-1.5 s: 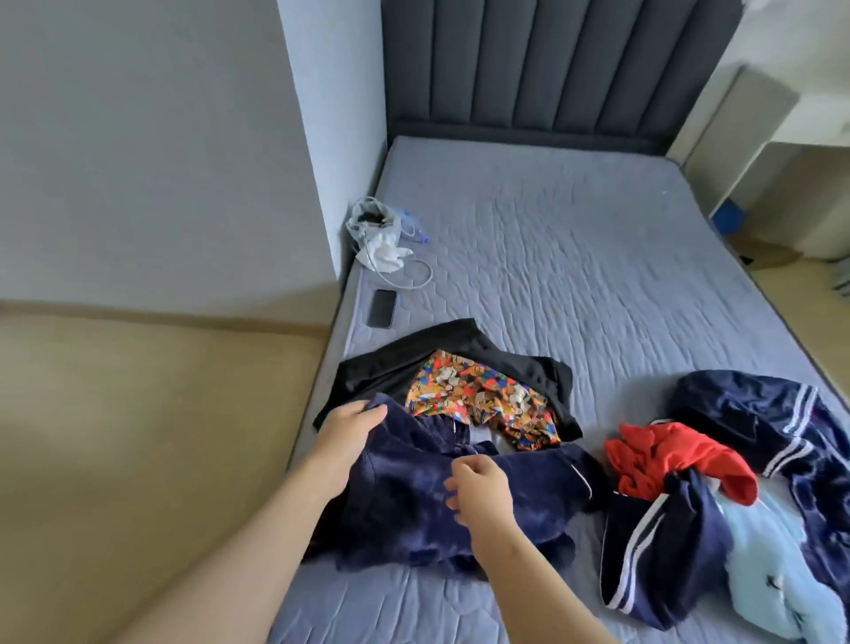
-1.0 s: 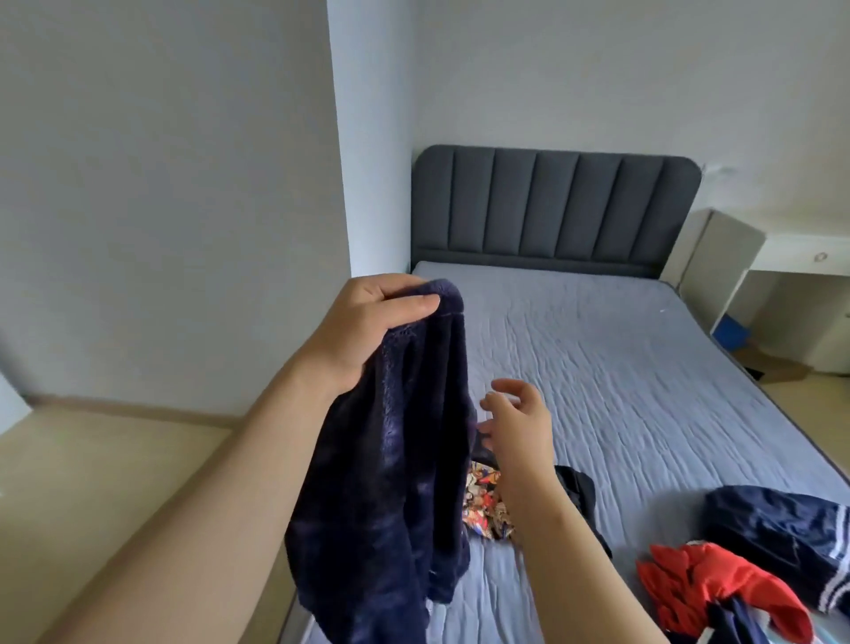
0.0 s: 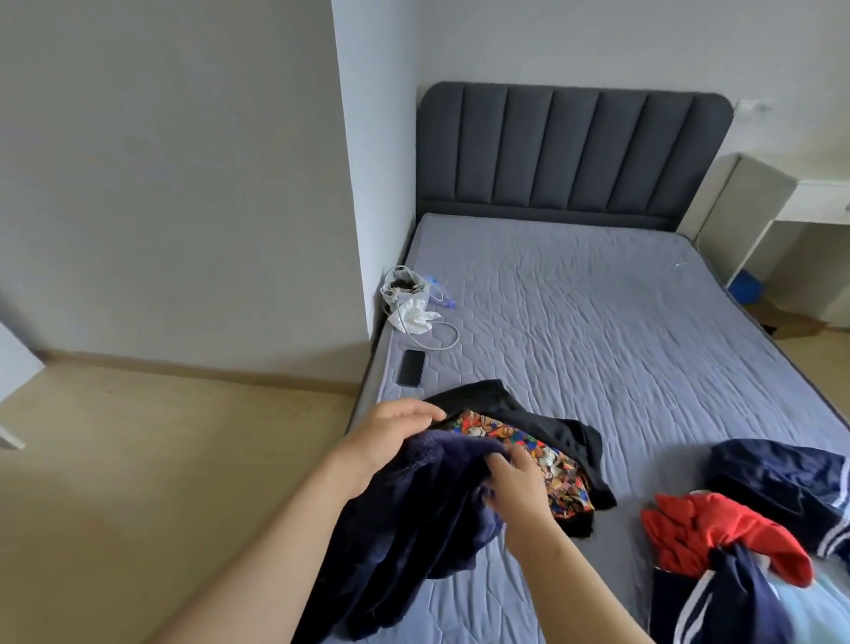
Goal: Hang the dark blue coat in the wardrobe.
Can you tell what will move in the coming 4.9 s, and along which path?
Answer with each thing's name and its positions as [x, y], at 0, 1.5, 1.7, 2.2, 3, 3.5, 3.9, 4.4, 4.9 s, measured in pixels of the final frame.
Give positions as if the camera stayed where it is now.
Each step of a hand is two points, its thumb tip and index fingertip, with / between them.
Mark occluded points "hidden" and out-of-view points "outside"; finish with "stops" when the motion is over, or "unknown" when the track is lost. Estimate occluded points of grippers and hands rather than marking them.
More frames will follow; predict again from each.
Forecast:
dark blue velvet coat: [412, 518] [421, 516] [424, 500] [412, 382] [342, 522] [99, 631] outside outside outside
left hand: [427, 419]/[447, 417] [398, 391]/[416, 375] [386, 322]/[411, 291] [198, 201]/[185, 114] [274, 420]/[313, 377] outside outside outside outside
right hand: [487, 459]/[480, 457] [506, 447]/[500, 428] [521, 434]/[507, 416] [551, 318]/[563, 304] [343, 470]/[346, 369] [39, 483]/[66, 431] outside outside outside

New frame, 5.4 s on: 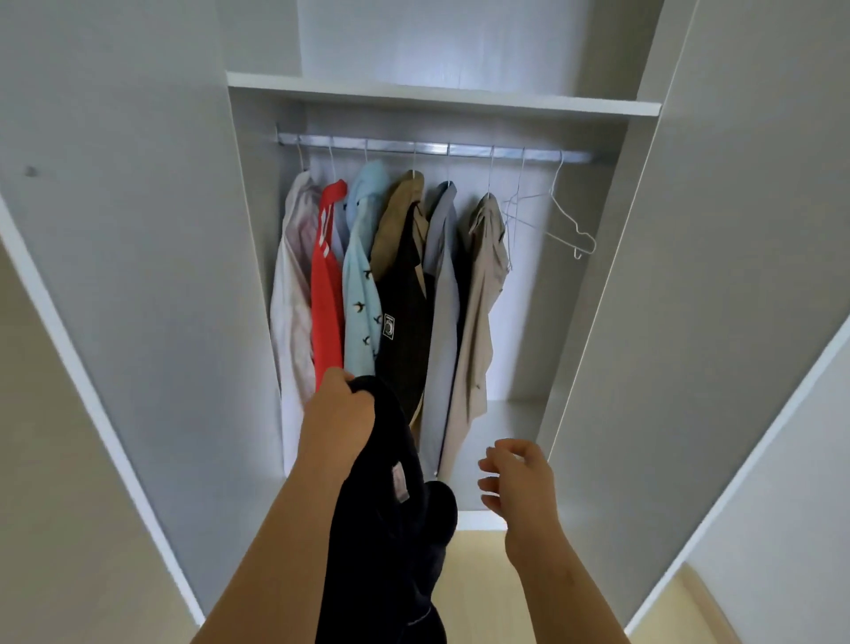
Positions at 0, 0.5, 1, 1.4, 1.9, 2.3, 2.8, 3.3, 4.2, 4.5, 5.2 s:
dark blue velvet coat: [385, 531] [456, 335] [475, 275] [470, 267] [469, 265] [468, 267] [462, 270] [472, 268] [507, 274] [517, 286] [508, 284]
white wire hanger: [514, 219] [514, 219] [514, 219] [520, 198] [515, 191] [533, 196] [521, 196] [547, 192] [535, 202] [544, 202] [519, 201]
left hand: [356, 388]/[361, 380] [435, 250]/[441, 242] [462, 208]/[461, 210] [456, 209]/[457, 214] [457, 210]/[460, 214] [454, 213]/[457, 216] [449, 217]/[453, 218] [465, 217]/[467, 203] [514, 234]/[533, 205] [527, 240]/[552, 233] [516, 221]/[516, 228]
right hand: [491, 450]/[490, 442] [506, 316]/[502, 312] [525, 241]/[525, 241] [512, 229]/[509, 229] [516, 220]/[509, 215] [528, 221]/[521, 218] [523, 217]/[519, 216] [546, 219]/[539, 219] [533, 231]/[527, 227] [558, 233]/[546, 228] [564, 226]/[564, 223]

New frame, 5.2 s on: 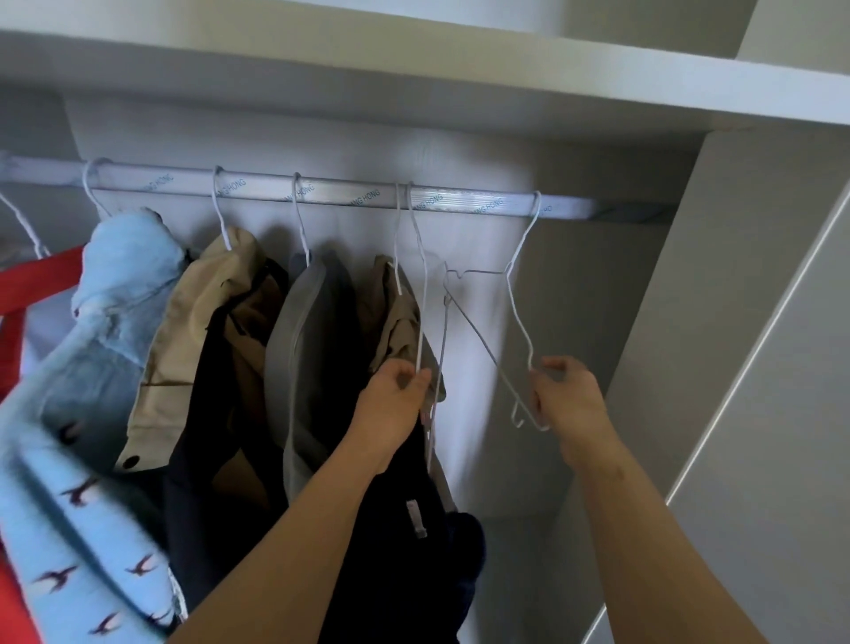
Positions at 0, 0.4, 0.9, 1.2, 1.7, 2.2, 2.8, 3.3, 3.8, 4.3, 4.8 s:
dark blue velvet coat: [398, 551] [381, 573] [389, 576] [395, 576] [407, 570] [412, 549] [373, 556] outside outside outside outside
white wire hanger: [430, 325] [409, 332] [418, 334] [413, 329] [422, 330] [426, 334] [430, 287] [455, 421] outside outside outside
white wire hanger: [502, 325] [509, 327] [511, 308] [555, 282] [552, 316] [546, 322] stops
left hand: [427, 367]/[425, 386] [387, 364]/[397, 381] [393, 361]/[407, 371] [395, 360]/[410, 383] [412, 364]/[424, 384] [435, 366]/[458, 373] [374, 442]/[385, 410] [238, 516]/[257, 487] outside outside outside
right hand: [533, 372]/[532, 360] [548, 364]/[566, 385] [557, 329]/[552, 335] [580, 332]/[581, 317] [574, 356]/[569, 347] [444, 346]/[431, 352] [450, 338]/[441, 347] [405, 588]/outside outside unknown

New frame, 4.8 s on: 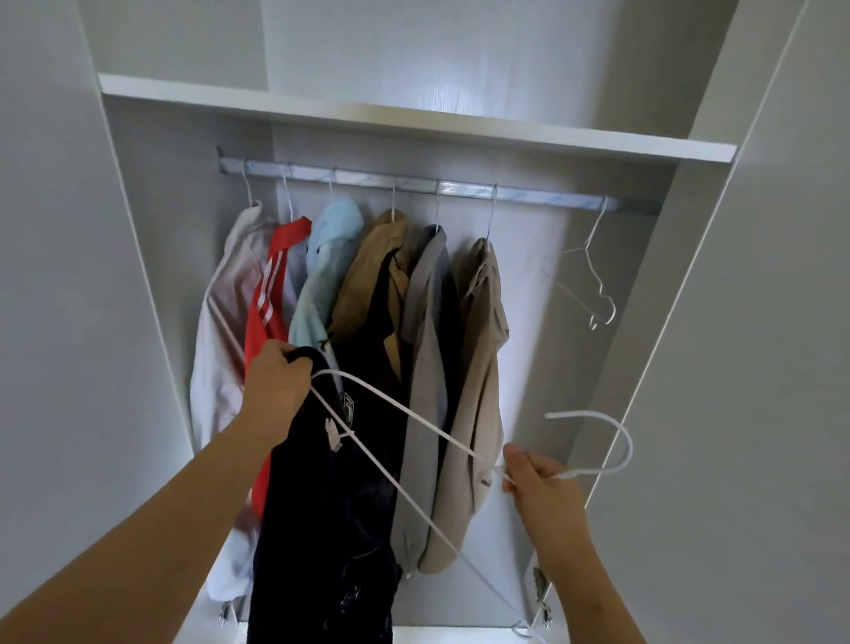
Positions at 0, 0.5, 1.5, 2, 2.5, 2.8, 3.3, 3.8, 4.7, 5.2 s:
dark blue velvet coat: [319, 518] [345, 514] [372, 499] [325, 481] [358, 509] [404, 505] [416, 515] [400, 498] [462, 563] [592, 581]
white wire hanger: [452, 478] [464, 494] [461, 319] [402, 346] [404, 370] [442, 354] [479, 385] [437, 337] [526, 441] [652, 472]
left hand: [302, 353]/[301, 347] [439, 404]/[453, 396] [374, 302]/[368, 297] [311, 326]/[313, 319] [340, 370]/[336, 360] [383, 370]/[380, 364] [369, 394]/[390, 376] [355, 336]/[361, 339] [433, 390]/[440, 382] [518, 392]/[528, 375]
right hand: [508, 443]/[509, 488] [478, 429]/[479, 474] [423, 487]/[426, 481] [501, 459]/[519, 463] [472, 417]/[489, 416] [464, 385]/[473, 344] [505, 389]/[519, 393] [528, 407]/[551, 402] [509, 449]/[547, 462] [621, 457]/[621, 460]

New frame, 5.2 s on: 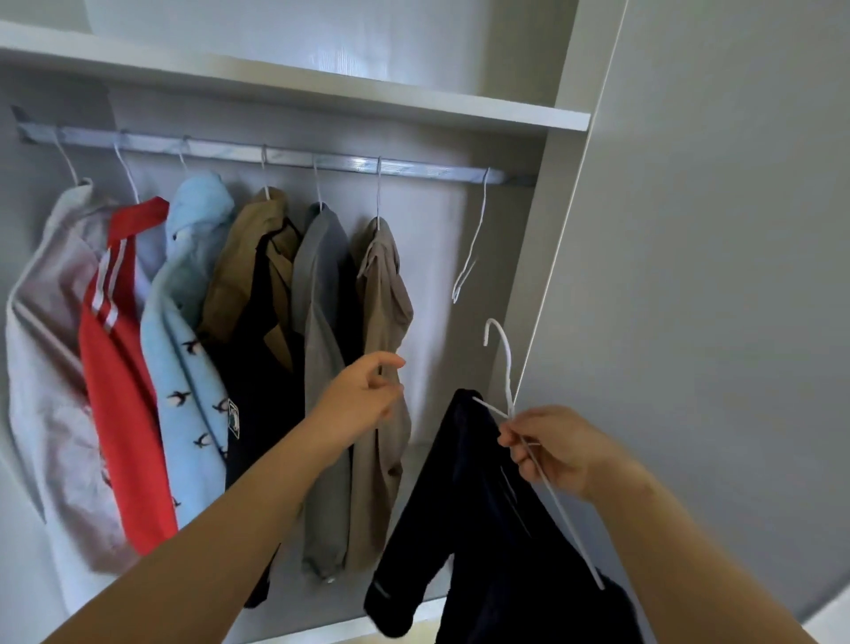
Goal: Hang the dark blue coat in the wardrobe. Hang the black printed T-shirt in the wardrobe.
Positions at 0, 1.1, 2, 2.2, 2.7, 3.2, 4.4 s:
dark blue velvet coat: [491, 551] [428, 320] [426, 341] [428, 350] [405, 378] [405, 378] hidden
white wire hanger: [518, 445] [420, 197] [405, 214] [400, 215] [397, 229] [397, 229] hidden
left hand: [401, 377]/[410, 358] [384, 219]/[390, 215] [387, 260]/[388, 236] [386, 269]/[387, 255] [404, 430]/[409, 426] outside unknown
right hand: [506, 428]/[504, 432] [426, 214]/[421, 205] [421, 243]/[420, 239] [417, 259]/[419, 251] [427, 445]/[425, 436] outside unknown

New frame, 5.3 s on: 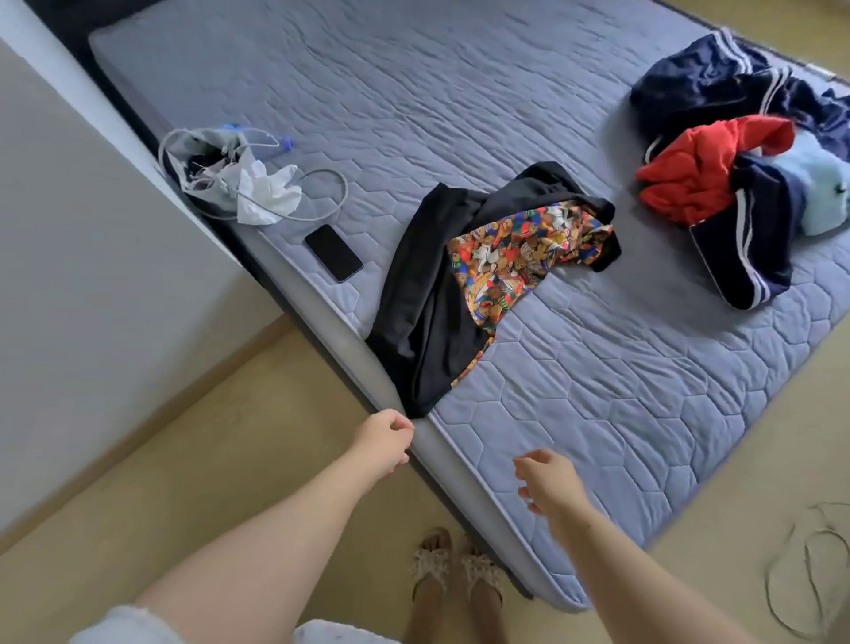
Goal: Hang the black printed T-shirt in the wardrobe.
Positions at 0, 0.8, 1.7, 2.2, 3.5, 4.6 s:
black T-shirt with colorful print: [478, 272] [458, 305] [522, 348] [506, 324] [408, 230] hidden
left hand: [400, 428]/[412, 432] [428, 404]/[430, 403] [507, 460]/[490, 450] [493, 215]/[556, 134] unknown
right hand: [521, 463]/[515, 469] [505, 454]/[504, 454] [549, 439]/[559, 435] [666, 225]/[693, 220] unknown

